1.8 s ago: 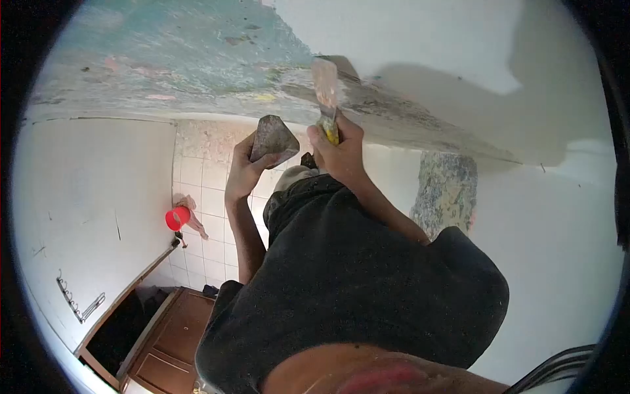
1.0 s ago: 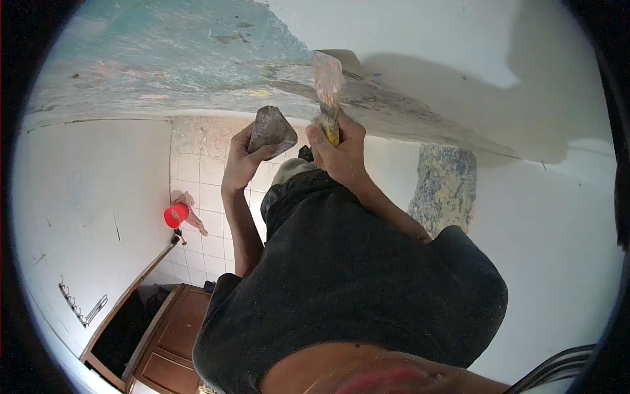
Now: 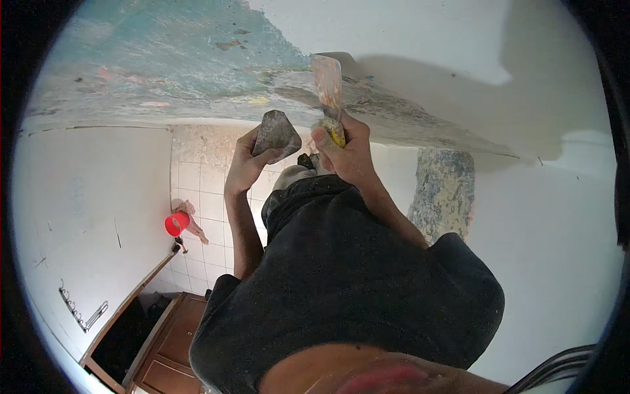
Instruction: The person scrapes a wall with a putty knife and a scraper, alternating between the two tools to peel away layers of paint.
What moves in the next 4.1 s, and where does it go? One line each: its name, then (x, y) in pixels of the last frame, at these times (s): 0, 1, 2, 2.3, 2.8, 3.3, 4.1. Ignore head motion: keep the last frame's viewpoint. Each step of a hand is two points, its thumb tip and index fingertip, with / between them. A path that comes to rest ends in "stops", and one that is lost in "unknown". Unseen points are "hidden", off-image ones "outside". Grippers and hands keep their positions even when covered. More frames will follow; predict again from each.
putty knife with yellow handle: (330, 100) (331, 99) (320, 97) (317, 99) (320, 101) (322, 100) (328, 103)
gray angular stone: (277, 137) (267, 137) (269, 142) (270, 143) (262, 140) (264, 140) (262, 147)
left hand: (277, 151)/(280, 129) (268, 153)/(271, 134) (272, 158)/(273, 137) (271, 156)/(272, 135) (265, 155)/(267, 135) (266, 154)/(267, 134) (264, 160)/(264, 139)
right hand: (312, 129)/(314, 120) (312, 131)/(319, 112) (305, 128)/(307, 112) (300, 132)/(311, 96) (303, 130)/(305, 112) (302, 128)/(307, 109) (309, 132)/(311, 112)

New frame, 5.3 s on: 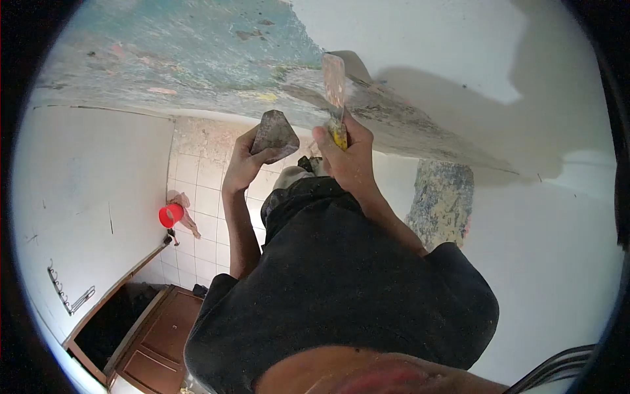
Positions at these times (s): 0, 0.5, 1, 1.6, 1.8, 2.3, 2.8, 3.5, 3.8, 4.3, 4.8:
putty knife with yellow handle: (335, 100) (333, 97) (335, 97) (331, 96) (331, 94) (333, 95) (326, 95) (326, 94) (321, 99) (322, 93) (320, 91)
gray angular stone: (275, 136) (277, 138) (268, 139) (269, 137) (268, 134) (270, 131) (272, 128) (270, 130) (269, 130) (265, 135) (261, 134)
right hand: (314, 134)/(327, 104) (313, 130)/(326, 97) (311, 127)/(314, 100) (307, 124)/(311, 126) (306, 124)/(309, 126) (308, 119)/(312, 120) (303, 118)/(306, 121) (303, 120)/(307, 120) (302, 122)/(303, 111) (299, 117)/(305, 118) (296, 116)/(299, 114)

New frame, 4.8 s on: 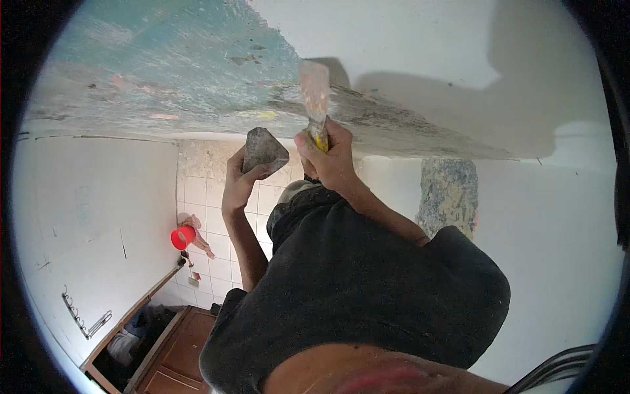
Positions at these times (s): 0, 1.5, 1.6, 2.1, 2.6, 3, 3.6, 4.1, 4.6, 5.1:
putty knife with yellow handle: (316, 106) (319, 104) (319, 107) (315, 107) (314, 109) (332, 119) (370, 146) (357, 126) (350, 123) (347, 121)
gray angular stone: (265, 152) (268, 152) (268, 154) (263, 154) (265, 155) (271, 151) (278, 149) (289, 151) (285, 156) (286, 157)
left hand: (265, 163)/(266, 148) (271, 167)/(271, 149) (270, 168)/(270, 149) (265, 170)/(265, 151) (267, 168)/(266, 150) (274, 164)/(275, 145) (280, 163)/(281, 142) (292, 166)/(291, 143) (288, 170)/(287, 149) (288, 171)/(288, 150)
right hand: (296, 132)/(299, 130) (300, 134)/(303, 131) (300, 137)/(303, 133) (296, 133)/(301, 132) (299, 134)/(303, 134) (323, 144)/(318, 138) (365, 174)/(352, 137) (344, 148)/(344, 144) (336, 146)/(334, 140) (331, 145)/(332, 146)

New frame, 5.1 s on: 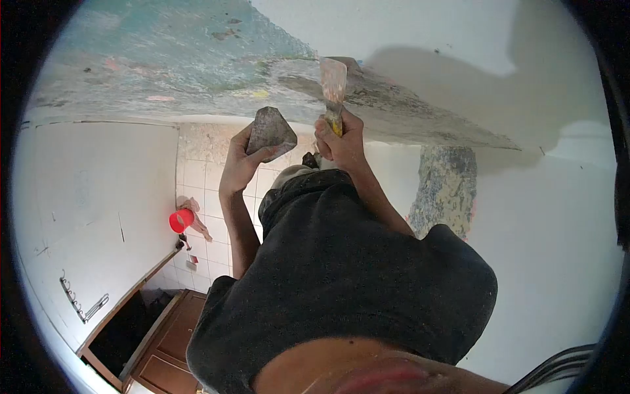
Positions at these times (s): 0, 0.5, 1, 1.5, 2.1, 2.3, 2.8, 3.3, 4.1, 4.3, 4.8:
left hand: (273, 148)/(274, 126) (272, 145)/(272, 123) (267, 145)/(267, 124) (269, 144)/(270, 122) (272, 148)/(273, 126) (273, 151)/(273, 128) (269, 145)/(270, 125) (270, 144)/(273, 123) (266, 143)/(268, 122) (264, 142)/(267, 122) (262, 139)/(264, 118)
right hand: (316, 121)/(318, 122) (313, 122)/(315, 121) (315, 119)/(317, 118) (311, 120)/(313, 120) (311, 119)/(313, 120) (305, 118)/(309, 111) (309, 117)/(310, 106) (309, 117)/(311, 119) (304, 119)/(307, 102) (306, 114)/(310, 111) (313, 120)/(315, 110)

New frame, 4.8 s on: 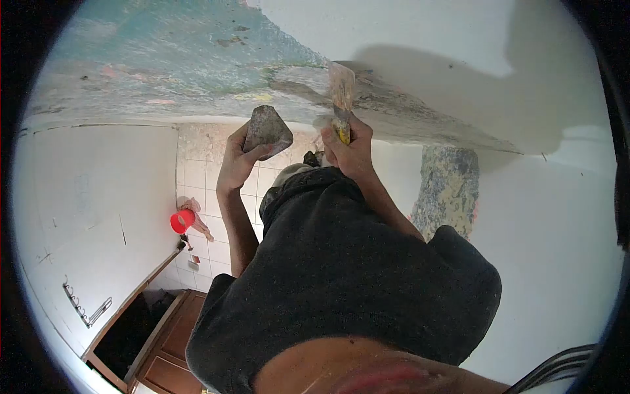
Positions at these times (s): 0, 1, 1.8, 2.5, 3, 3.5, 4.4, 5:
putty knife with yellow handle: (342, 102) (336, 101) (337, 98) (336, 96) (334, 98) (336, 96) (335, 96) (325, 92)
right hand: (320, 127)/(322, 117) (316, 125)/(317, 116) (317, 123)/(319, 119) (312, 126)/(317, 101) (316, 125)/(317, 119) (318, 123)/(320, 122) (311, 127)/(317, 97) (309, 121)/(311, 104)

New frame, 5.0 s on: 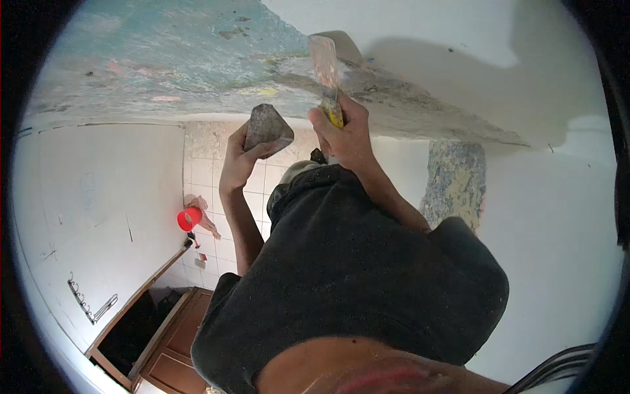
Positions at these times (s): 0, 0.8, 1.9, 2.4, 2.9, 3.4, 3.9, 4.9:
right hand: (313, 111)/(315, 94) (313, 110)/(316, 101) (316, 109)/(318, 100) (316, 111)/(319, 108) (317, 111)/(320, 106) (313, 110)/(315, 97) (308, 109)/(309, 91) (300, 109)/(301, 98)

